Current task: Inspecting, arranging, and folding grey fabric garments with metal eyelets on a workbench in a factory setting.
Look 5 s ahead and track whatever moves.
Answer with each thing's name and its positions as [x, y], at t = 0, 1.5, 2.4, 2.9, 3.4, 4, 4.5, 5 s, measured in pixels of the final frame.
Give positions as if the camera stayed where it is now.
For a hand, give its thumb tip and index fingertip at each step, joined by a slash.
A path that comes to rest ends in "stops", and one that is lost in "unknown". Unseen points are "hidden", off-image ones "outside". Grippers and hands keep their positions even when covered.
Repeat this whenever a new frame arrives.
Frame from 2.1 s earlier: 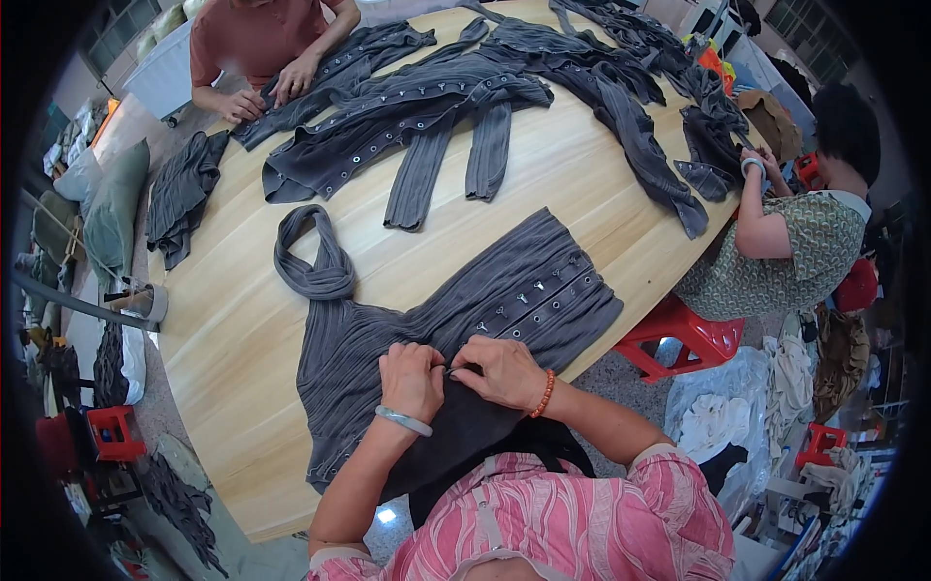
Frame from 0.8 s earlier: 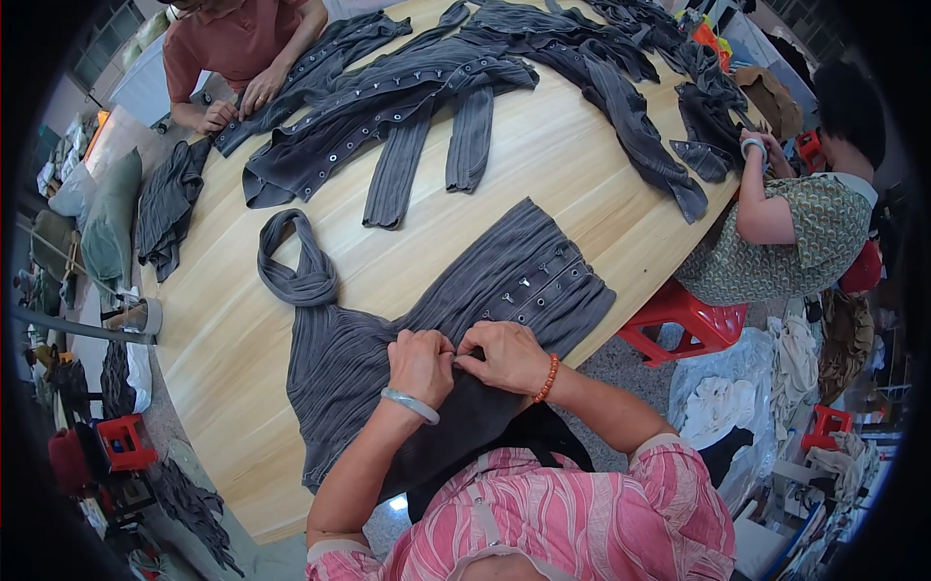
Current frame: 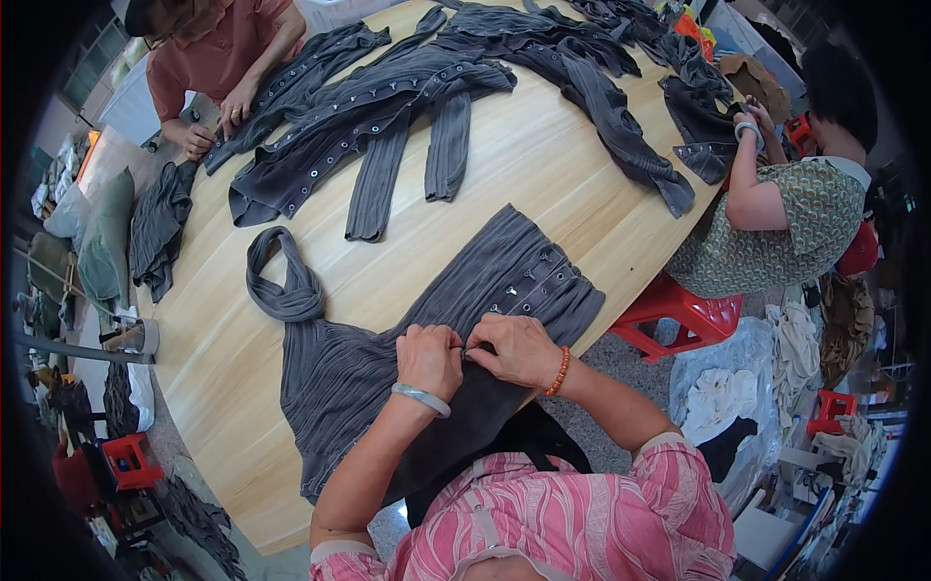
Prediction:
left hand: [455, 352]/[454, 346] [471, 337]/[473, 333] [463, 334]/[462, 331] [494, 326]/[492, 320] [490, 320]/[487, 319] [492, 319]/[487, 319] [509, 312]/[508, 307] [517, 309]/[512, 305]
right hand: [471, 355]/[477, 346] [488, 341]/[495, 334] [507, 339]/[511, 330] [509, 335]/[512, 326] [503, 334]/[511, 326] [529, 329]/[532, 322] [523, 319]/[528, 313] [554, 317]/[559, 310]

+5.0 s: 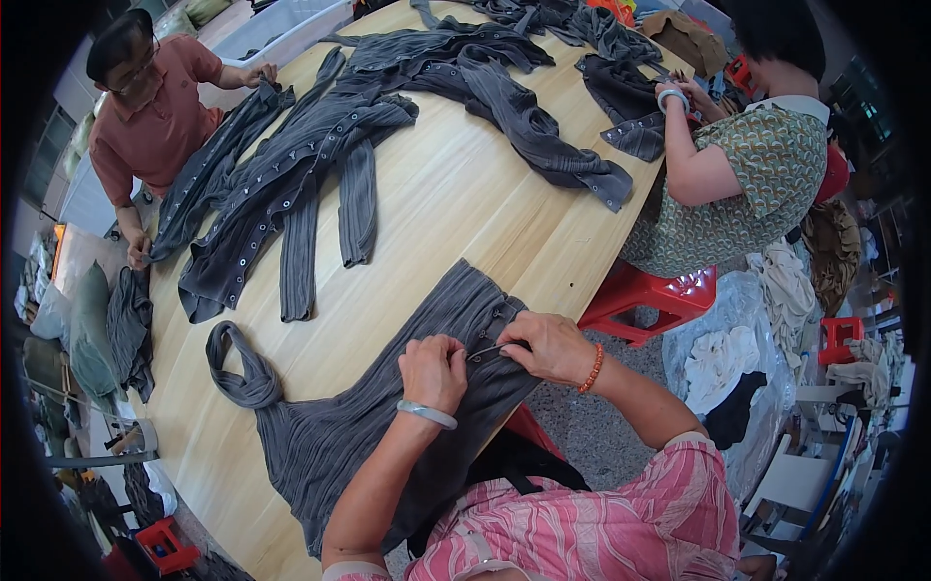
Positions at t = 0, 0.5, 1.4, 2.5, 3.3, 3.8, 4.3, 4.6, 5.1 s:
grey ribbed eyelet top: [396, 407] [399, 401] [389, 418] [403, 391] [399, 413] [375, 411] [362, 425] [373, 405] [354, 437]
left hand: [463, 353]/[458, 349] [479, 341]/[480, 339] [514, 315]/[515, 314] [502, 321]/[496, 318] [417, 481]/[365, 446] [381, 476]/[331, 439] [404, 547]/[377, 525] [406, 529]/[403, 509] [389, 528]/[384, 515]
right hand: [501, 353]/[506, 344] [491, 344]/[498, 336] [526, 321]/[533, 319] [516, 330]/[523, 325] [441, 314]/[426, 278] [456, 282]/[445, 250] [493, 488]/[480, 461] [456, 505]/[440, 492] [565, 450]/[543, 428]

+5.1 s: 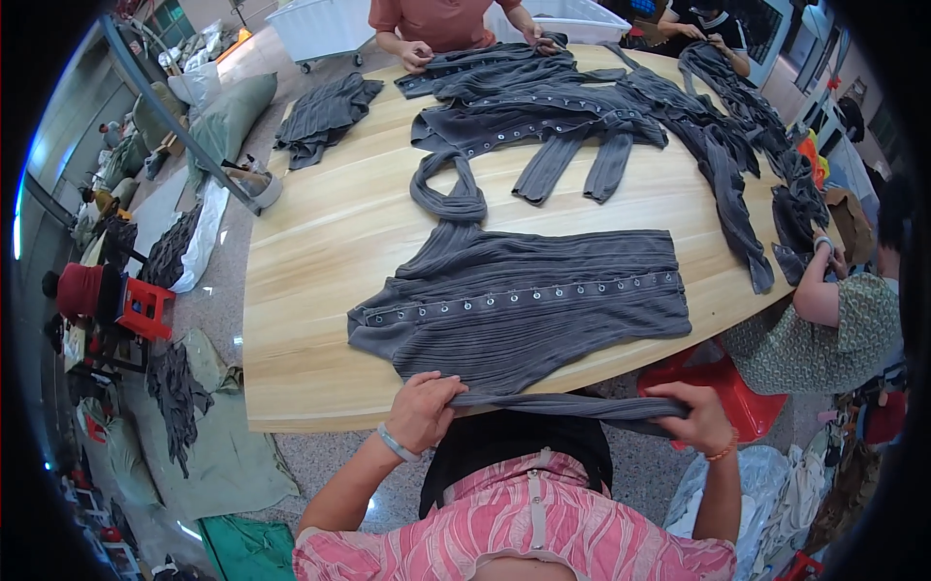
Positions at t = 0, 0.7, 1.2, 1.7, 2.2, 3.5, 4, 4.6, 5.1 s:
grey ribbed eyelet top: [512, 302] [570, 288] [568, 290] [538, 314] [535, 300] [531, 269] [547, 286] [552, 291] [564, 297]
left hand: [450, 407]/[462, 390] [443, 336]/[434, 328] [440, 337]/[426, 327] [445, 339]/[431, 327] [449, 337]/[437, 328] [411, 277]/[413, 267] [422, 305]/[432, 294] stops
right hand: [654, 420]/[654, 389] [773, 280]/[773, 265] [767, 246]/[769, 235] [627, 264]/[627, 234] [647, 307]/[649, 272] [657, 81]/[655, 76] [713, 213]/[714, 194] [730, 227]/[732, 210] [737, 247]/[736, 238]

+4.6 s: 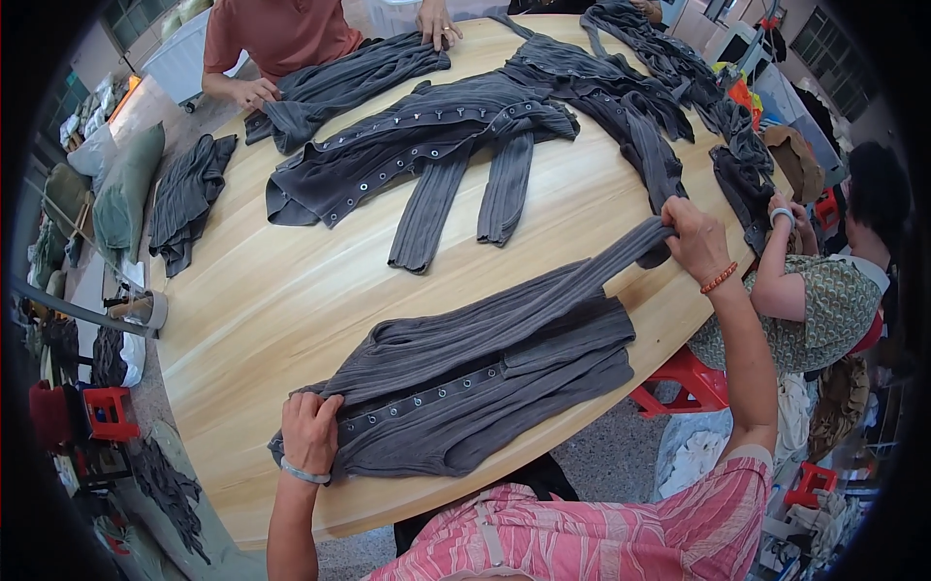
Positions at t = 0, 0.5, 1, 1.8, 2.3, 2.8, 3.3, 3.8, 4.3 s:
grey ribbed eyelet top: [458, 385] [516, 370] [507, 361] [460, 378] [460, 394] [480, 401] [480, 352] [412, 408] [459, 382]
left hand: [330, 413]/[339, 399] [326, 411]/[335, 401] [326, 413]/[334, 400] [346, 432]/[340, 408] [371, 462]/[357, 436] [447, 448]/[443, 419] [463, 400]/[465, 387] [331, 454]/[275, 438] [308, 449]/[271, 420]
right hand: [671, 233]/[673, 216] [679, 243]/[678, 233] [657, 233]/[653, 227] [498, 399]/[483, 381] [486, 430]/[469, 415] [569, 308]/[560, 289] [556, 296]/[560, 282] [492, 386]/[479, 339] [314, 453]/[280, 430]

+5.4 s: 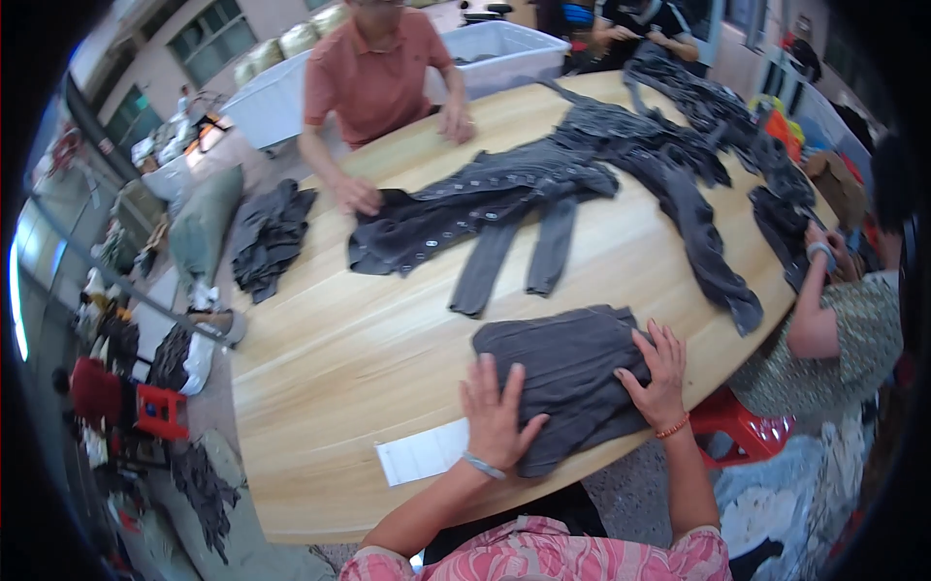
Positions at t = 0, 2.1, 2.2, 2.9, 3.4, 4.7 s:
grey ribbed eyelet top: [564, 381] [266, 238] stops
grey ribbed eyelet top: [698, 235] [690, 215] [690, 214] [559, 361] [528, 334] [409, 436]
grey ribbed eyelet top: [633, 138] [633, 138] [633, 138] [633, 138] [620, 140] [599, 277]
left hand: [545, 418]/[522, 367] [427, 390]/[413, 356] [429, 392]/[416, 357] [442, 427]/[453, 393] [501, 435]/[494, 393] [450, 486]/[423, 429]
right hand: [625, 372]/[639, 336] [682, 259]/[702, 233] [678, 261]/[696, 239] [623, 277]/[625, 262] [663, 196]/[673, 188] [587, 146]/[552, 154]

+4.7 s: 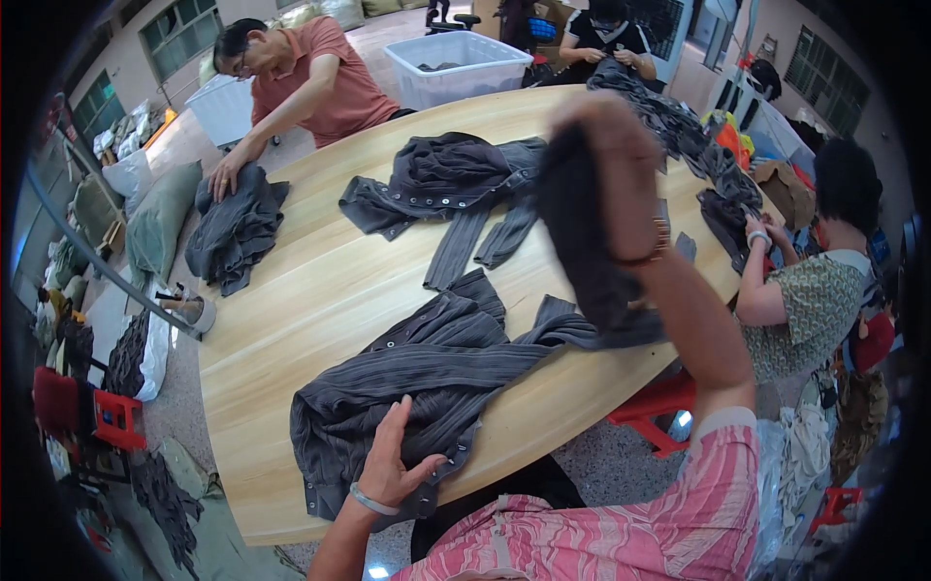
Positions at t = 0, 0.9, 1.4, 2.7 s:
grey ribbed eyelet top: [400, 407] [430, 466] stops
grey ribbed eyelet top: [589, 232] [461, 330] [398, 379] [424, 335]
left hand: [441, 458]/[412, 400] [356, 438]/[363, 407] [384, 481]/[378, 463] [294, 419]/[295, 399]
right hand: [589, 127]/[562, 132] [549, 340]/[534, 328] [531, 354]/[523, 342] [669, 354]/[666, 343]

